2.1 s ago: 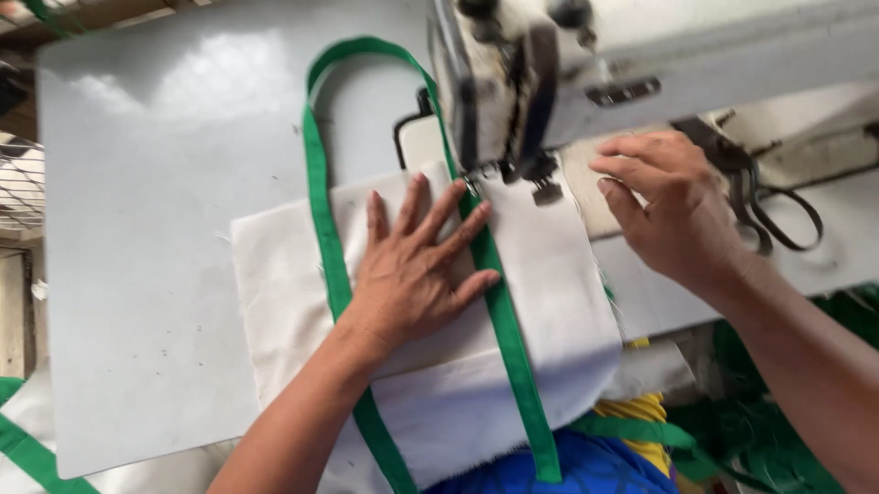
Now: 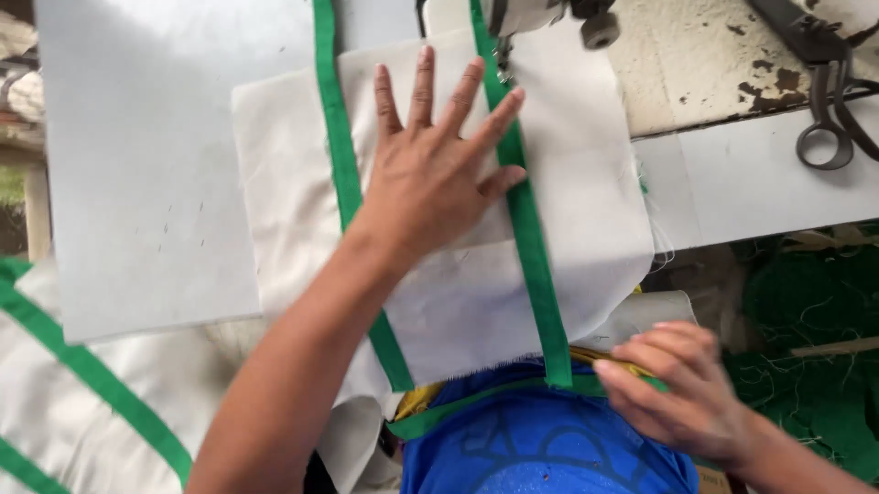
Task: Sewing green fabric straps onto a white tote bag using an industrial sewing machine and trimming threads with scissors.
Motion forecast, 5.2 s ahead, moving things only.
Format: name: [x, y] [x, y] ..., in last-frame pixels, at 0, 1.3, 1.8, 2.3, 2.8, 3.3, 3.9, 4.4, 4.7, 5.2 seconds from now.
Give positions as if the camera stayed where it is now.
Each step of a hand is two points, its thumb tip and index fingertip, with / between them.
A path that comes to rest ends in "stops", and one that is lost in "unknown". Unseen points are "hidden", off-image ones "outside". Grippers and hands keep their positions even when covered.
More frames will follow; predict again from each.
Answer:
white tote bag panel with green strap: [439, 213] [440, 231] [439, 234] [439, 232] [438, 234] [440, 243] [439, 231] [423, 169] [411, 104] [399, 59]
left hand: [530, 177]/[519, 108] [530, 390]/[531, 409] [529, 397]/[527, 410] [527, 398]/[529, 423] [526, 398]/[529, 421] [524, 285]/[504, 263] [522, 251]/[498, 200] [507, 180]/[476, 125] [497, 120]/[464, 57] [492, 158]/[494, 155]
right hand: [615, 380]/[607, 364] [571, 417]/[564, 407] [572, 411]/[565, 408] [584, 420]/[556, 409] [582, 420]/[561, 404] [580, 429]/[553, 406] [578, 434]/[548, 400] [547, 336]/[540, 328] [538, 262]/[525, 254] [543, 210]/[521, 205]

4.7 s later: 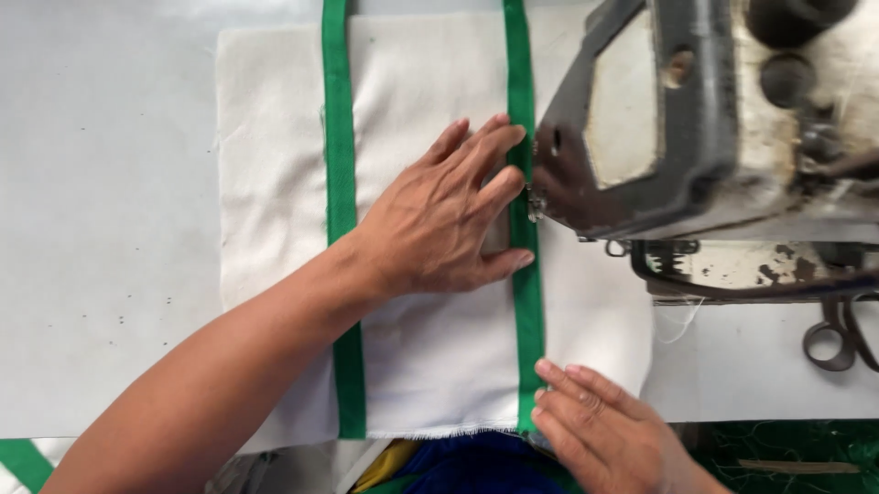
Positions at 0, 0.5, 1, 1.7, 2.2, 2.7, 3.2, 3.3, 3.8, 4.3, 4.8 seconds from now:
white tote bag panel with green strap: [433, 226] [430, 187] [431, 165] [427, 76] [422, 12] [354, 66] [320, 308] [324, 324] [322, 294] [323, 286] [369, 339]
left hand: [524, 260]/[501, 192] [522, 334]/[523, 324] [497, 360]/[523, 352] [491, 286]/[522, 289] [482, 223]/[520, 222] [487, 241]/[522, 225] [511, 273]/[526, 244] [512, 273]/[527, 243] [508, 270]/[526, 228] [509, 244]/[527, 205] [516, 262]/[523, 224]
right hand: [549, 436]/[535, 419] [564, 390]/[539, 368] [550, 403]/[530, 369] [543, 330]/[534, 282] [558, 301]/[552, 236] [577, 267]/[591, 239] [520, 440]/[521, 375] [523, 438]/[527, 374] [521, 433]/[536, 367] [489, 436]/[501, 386] [677, 271]/[747, 206]

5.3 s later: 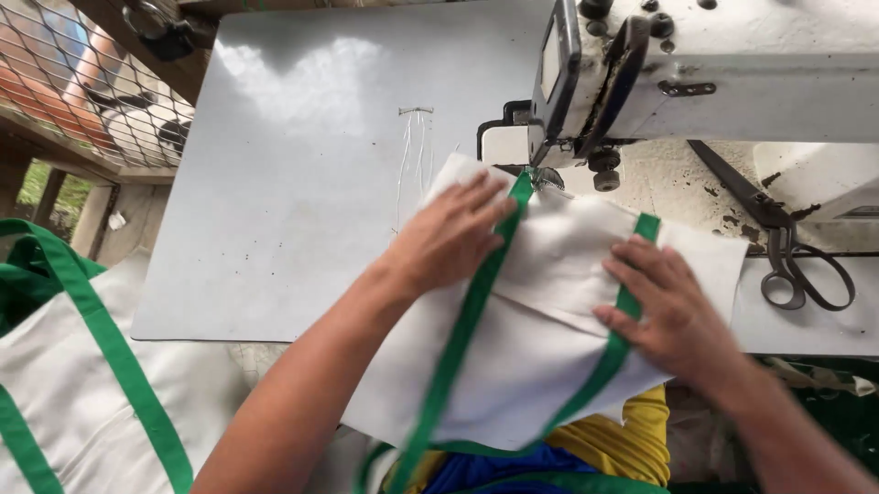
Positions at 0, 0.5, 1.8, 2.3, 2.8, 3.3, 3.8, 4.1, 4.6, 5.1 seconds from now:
white tote bag panel with green strap: [538, 316] [598, 313] [601, 272] [604, 249] [606, 241] [597, 208] [592, 184] [593, 171] [589, 137] [586, 114]
left hand: [494, 233]/[511, 203] [538, 277]/[536, 226] [540, 270]/[521, 222] [542, 235]/[528, 183] [543, 236]/[531, 200] [537, 238]/[531, 200] [537, 209]/[525, 166] [547, 298]/[532, 251] [542, 244]/[526, 199] [537, 213]/[526, 166]
right hand: [600, 317]/[604, 263] [590, 272]/[601, 205] [544, 372]/[543, 304] [543, 323]/[544, 263] [541, 334]/[546, 262] [538, 322]/[541, 255] [539, 283]/[542, 222] [550, 379]/[551, 310] [541, 309]/[548, 254] [541, 278]/[542, 222]

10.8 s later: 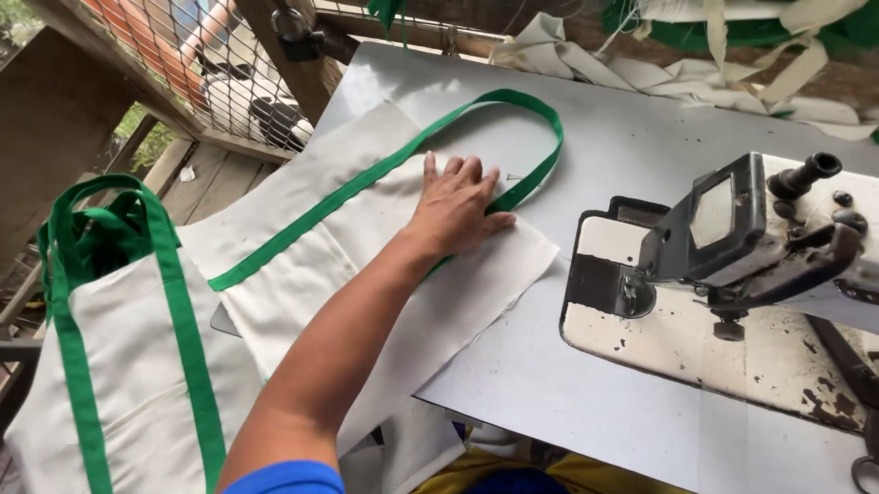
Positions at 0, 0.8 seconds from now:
white tote bag panel with green strap: [378, 268] [368, 248]
left hand: [512, 219]/[498, 173] [389, 123]/[355, 87]

